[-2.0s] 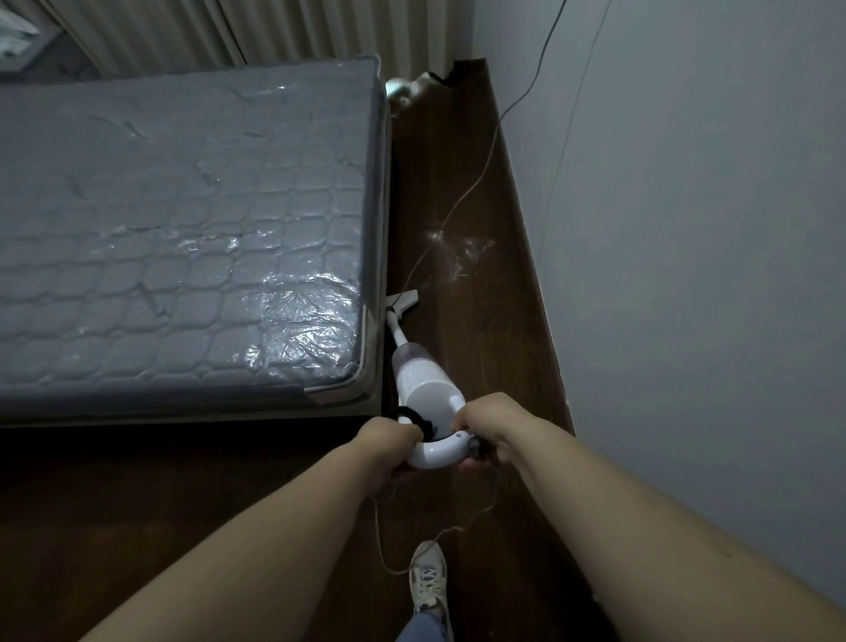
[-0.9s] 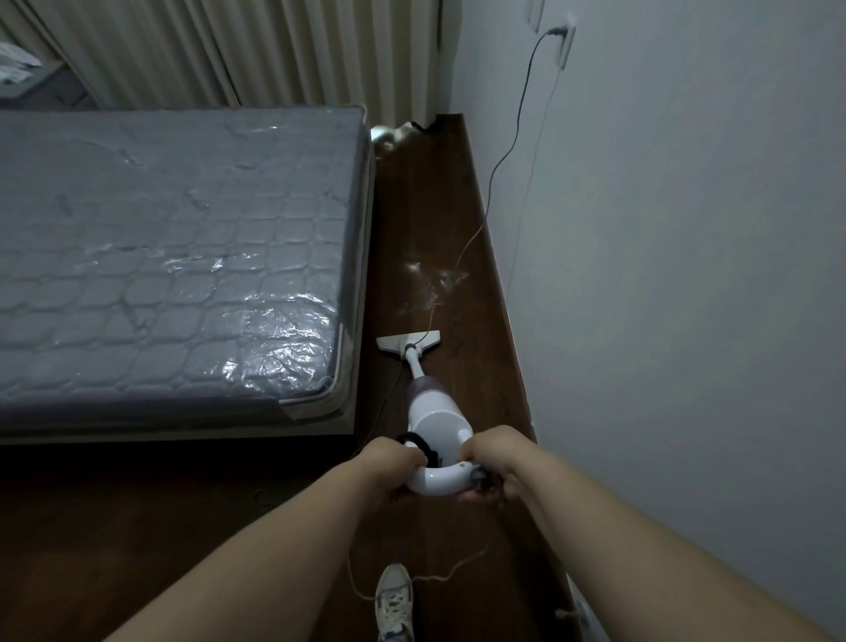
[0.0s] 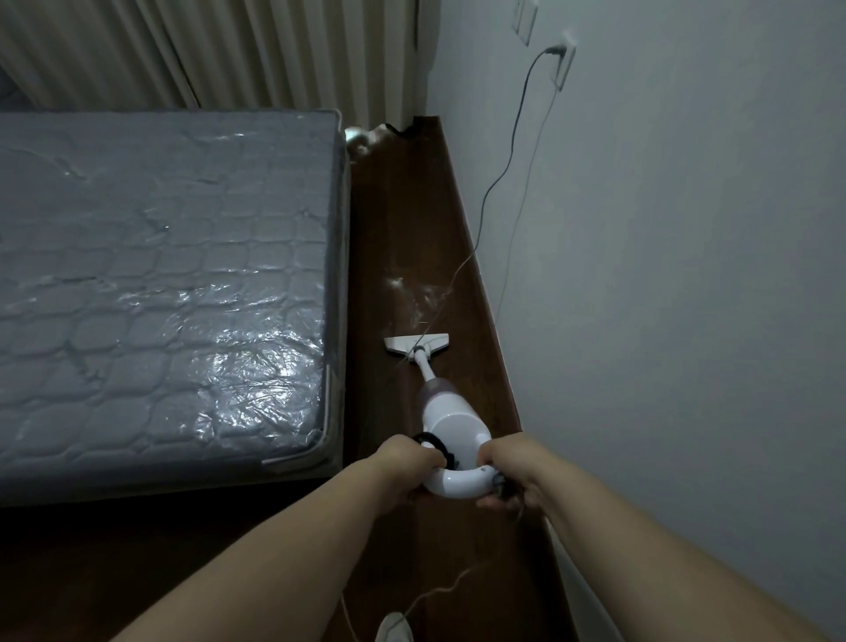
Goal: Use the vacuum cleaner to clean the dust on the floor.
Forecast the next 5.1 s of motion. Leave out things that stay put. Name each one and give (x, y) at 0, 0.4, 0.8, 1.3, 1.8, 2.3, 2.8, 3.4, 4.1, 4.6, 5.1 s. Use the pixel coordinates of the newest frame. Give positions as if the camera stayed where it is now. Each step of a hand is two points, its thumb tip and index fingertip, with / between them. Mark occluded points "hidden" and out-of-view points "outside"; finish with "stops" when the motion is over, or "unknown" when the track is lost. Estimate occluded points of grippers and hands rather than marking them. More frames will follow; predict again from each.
white corded stick vacuum cleaner: (449, 416) (539, 524) outside (495, 543) (464, 458) (453, 432) (414, 378) (425, 315) (433, 247) (394, 215) (389, 211)
left hand: (442, 463)/(435, 461) (527, 560)/(512, 561) outside (489, 583)/(492, 609) (452, 493)/(453, 510) (440, 463)/(440, 480) (398, 407)/(398, 421) (408, 340)/(407, 352) (417, 269)/(416, 278) (381, 239)/(383, 245) (376, 239)/(378, 241)
right hand: (485, 470)/(485, 465) (575, 576)/(572, 567) outside (537, 584)/(544, 590) (494, 502)/(493, 496) (482, 467)/(481, 467) (439, 417)/(438, 419) (445, 344)/(446, 351) (449, 269)/(446, 274) (405, 234)/(410, 245) (401, 238)/(404, 242)

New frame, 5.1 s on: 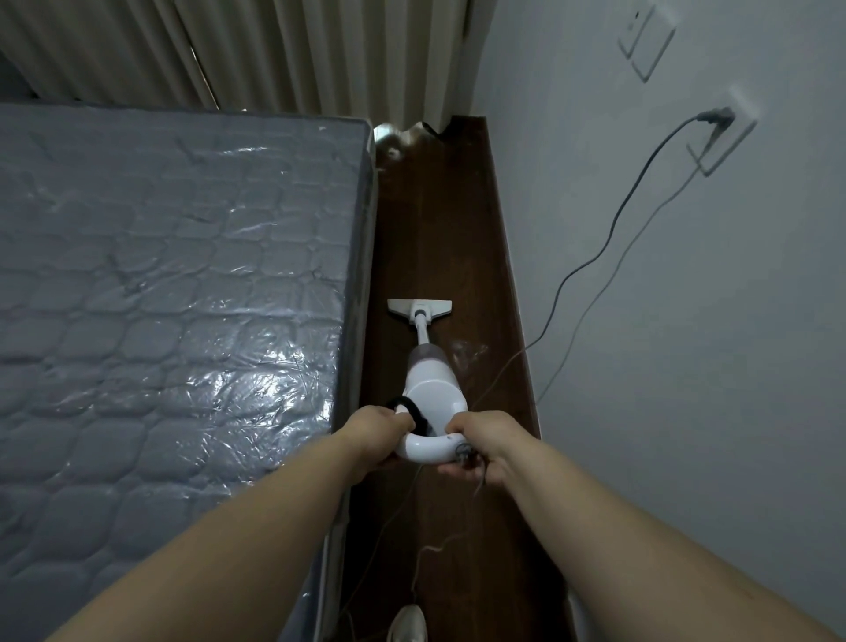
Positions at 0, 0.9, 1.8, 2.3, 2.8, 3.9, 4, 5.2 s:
white corded stick vacuum cleaner: (431, 380) outside outside (564, 521) (537, 446) outside outside (494, 369)
left hand: (409, 422)/(412, 432) outside outside (549, 574)/(537, 578) (523, 490)/(511, 497) outside outside (482, 407)/(469, 418)
right hand: (448, 439)/(451, 438) outside outside (607, 611)/(604, 599) (568, 520)/(569, 512) outside outside (517, 428)/(520, 425)

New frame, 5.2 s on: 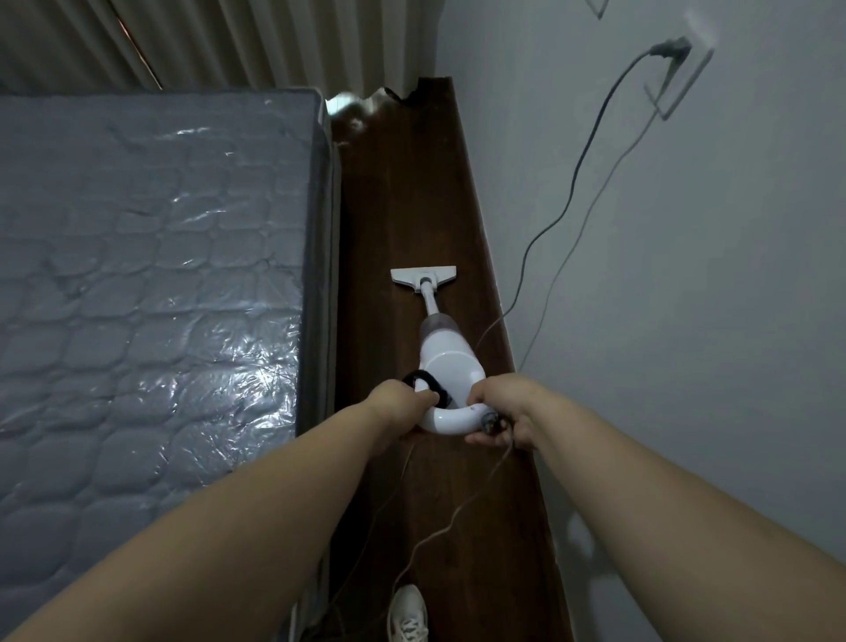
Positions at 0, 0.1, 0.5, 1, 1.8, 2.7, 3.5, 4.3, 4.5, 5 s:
white corded stick vacuum cleaner: (447, 351) (450, 357) (484, 425) (546, 595) (394, 361) (452, 444) (410, 346) (440, 152) (442, 126) (402, 59)
left hand: (435, 393)/(425, 404) (438, 401)/(428, 411) (476, 484)/(460, 483) outside (384, 408)/(377, 417) (449, 503)/(436, 503) (399, 369)/(390, 387) (434, 163)/(429, 184) (437, 132)/(430, 153) (399, 66)/(396, 85)
right hand: (473, 411)/(479, 407) (477, 418)/(481, 413) (521, 499)/(520, 484) outside (428, 420)/(431, 417) (497, 518)/(497, 499) (435, 389)/(444, 394) (465, 176)/(468, 184) (464, 145)/(469, 154) (421, 80)/(428, 91)

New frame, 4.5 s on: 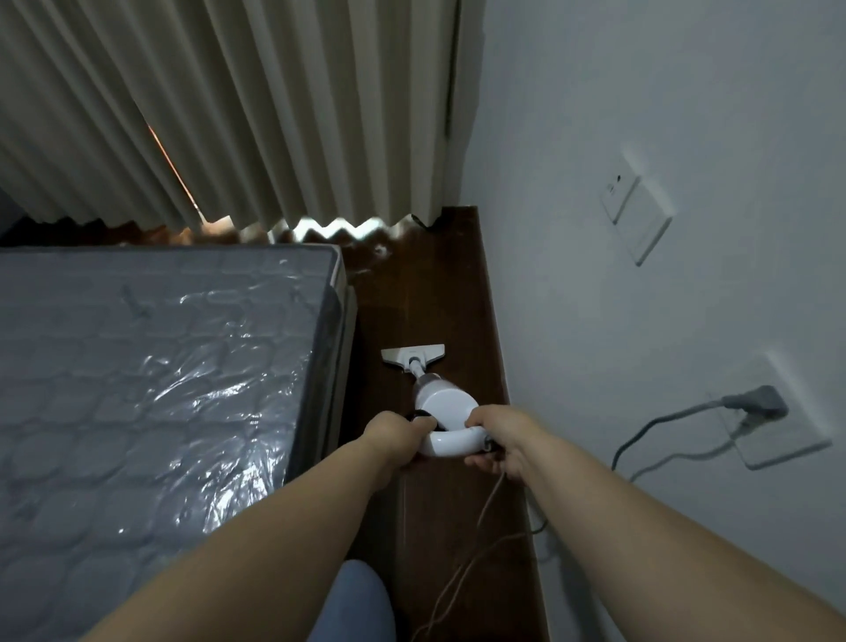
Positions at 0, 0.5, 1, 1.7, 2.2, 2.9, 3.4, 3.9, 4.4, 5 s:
white corded stick vacuum cleaner: (442, 400) (410, 273) (390, 209) (399, 169) (397, 147) (371, 142) (398, 170) (410, 191) (387, 172) (399, 165)
left hand: (433, 419)/(424, 434) (404, 286)/(400, 301) (385, 219)/(383, 234) (397, 178)/(396, 192) (394, 158)/(393, 170) (371, 152)/(371, 163) (402, 185)/(399, 197) (411, 206)/(408, 218) (385, 183)/(384, 195) (402, 171)/(400, 180)
right hand: (468, 429)/(475, 431) (429, 298)/(436, 306) (409, 225)/(413, 233) (420, 179)/(422, 188) (410, 158)/(415, 166) (386, 152)/(391, 162) (418, 180)/(423, 187) (433, 204)/(437, 212) (404, 187)/(410, 193) (423, 176)/(426, 186)

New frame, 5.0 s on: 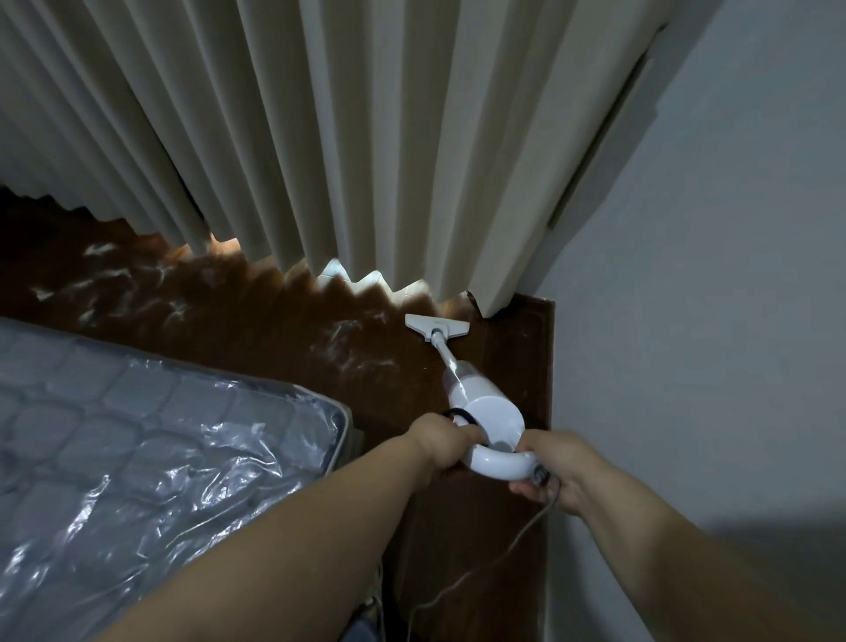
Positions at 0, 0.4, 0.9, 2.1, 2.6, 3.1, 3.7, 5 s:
white corded stick vacuum cleaner: (478, 400) (564, 556) (535, 588) (506, 510) (488, 540) (418, 432) (370, 360) (442, 474)
left hand: (483, 435)/(475, 439) (575, 626)/(565, 628) outside/(551, 639) (533, 569)/(519, 554) (510, 600)/(494, 579) (426, 478)/(422, 478) (371, 400)/(369, 402) (463, 531)/(459, 529)
right hand: (520, 451)/(519, 451) outside/(624, 619) outside/(611, 622) (592, 555)/(576, 527) (576, 587)/(561, 561) (476, 470)/(473, 465) (413, 392)/(415, 395) (517, 516)/(512, 500)

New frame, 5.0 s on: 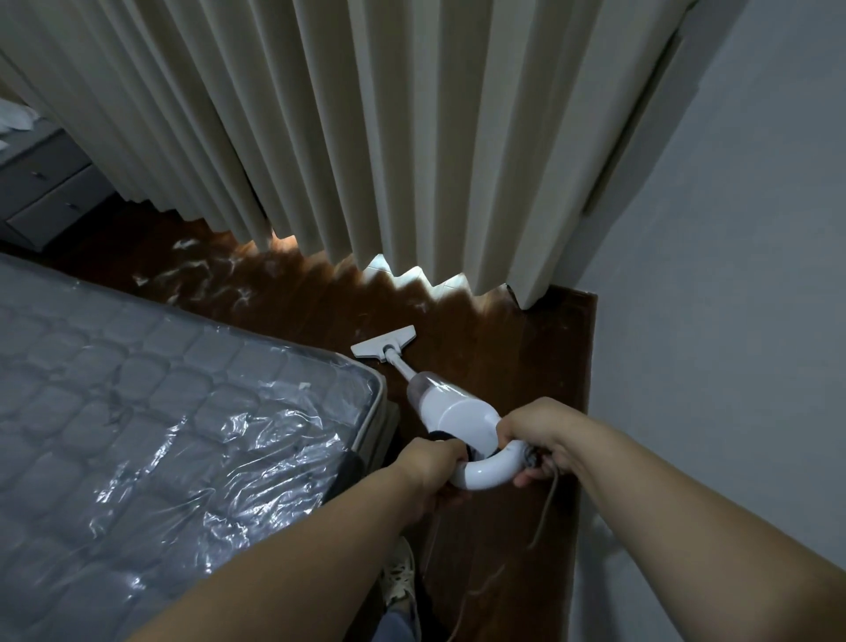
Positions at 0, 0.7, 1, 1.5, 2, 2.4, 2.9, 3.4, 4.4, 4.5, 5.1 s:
white corded stick vacuum cleaner: (449, 406) (377, 317) (384, 326) (442, 411) (488, 503) (495, 488) (473, 392) (431, 327) (468, 239) (470, 237) (492, 250)
left hand: (464, 454)/(463, 456) (383, 350)/(380, 352) (397, 361)/(393, 364) (455, 442)/(455, 446) (505, 551)/(502, 547) (496, 538)/(496, 541) (471, 433)/(471, 441) (430, 360)/(432, 368) (475, 279)/(473, 285) (479, 276)/(473, 283) (502, 281)/(500, 283)
right hand: (512, 441)/(512, 435) (416, 343)/(422, 346) (432, 352)/(437, 353) (498, 431)/(500, 430) (558, 542)/(558, 527) (552, 540)/(554, 528) (516, 444)/(519, 443) (469, 360)/(476, 363) (506, 250)/(504, 258) (509, 245)/(508, 253) (537, 262)/(535, 264)

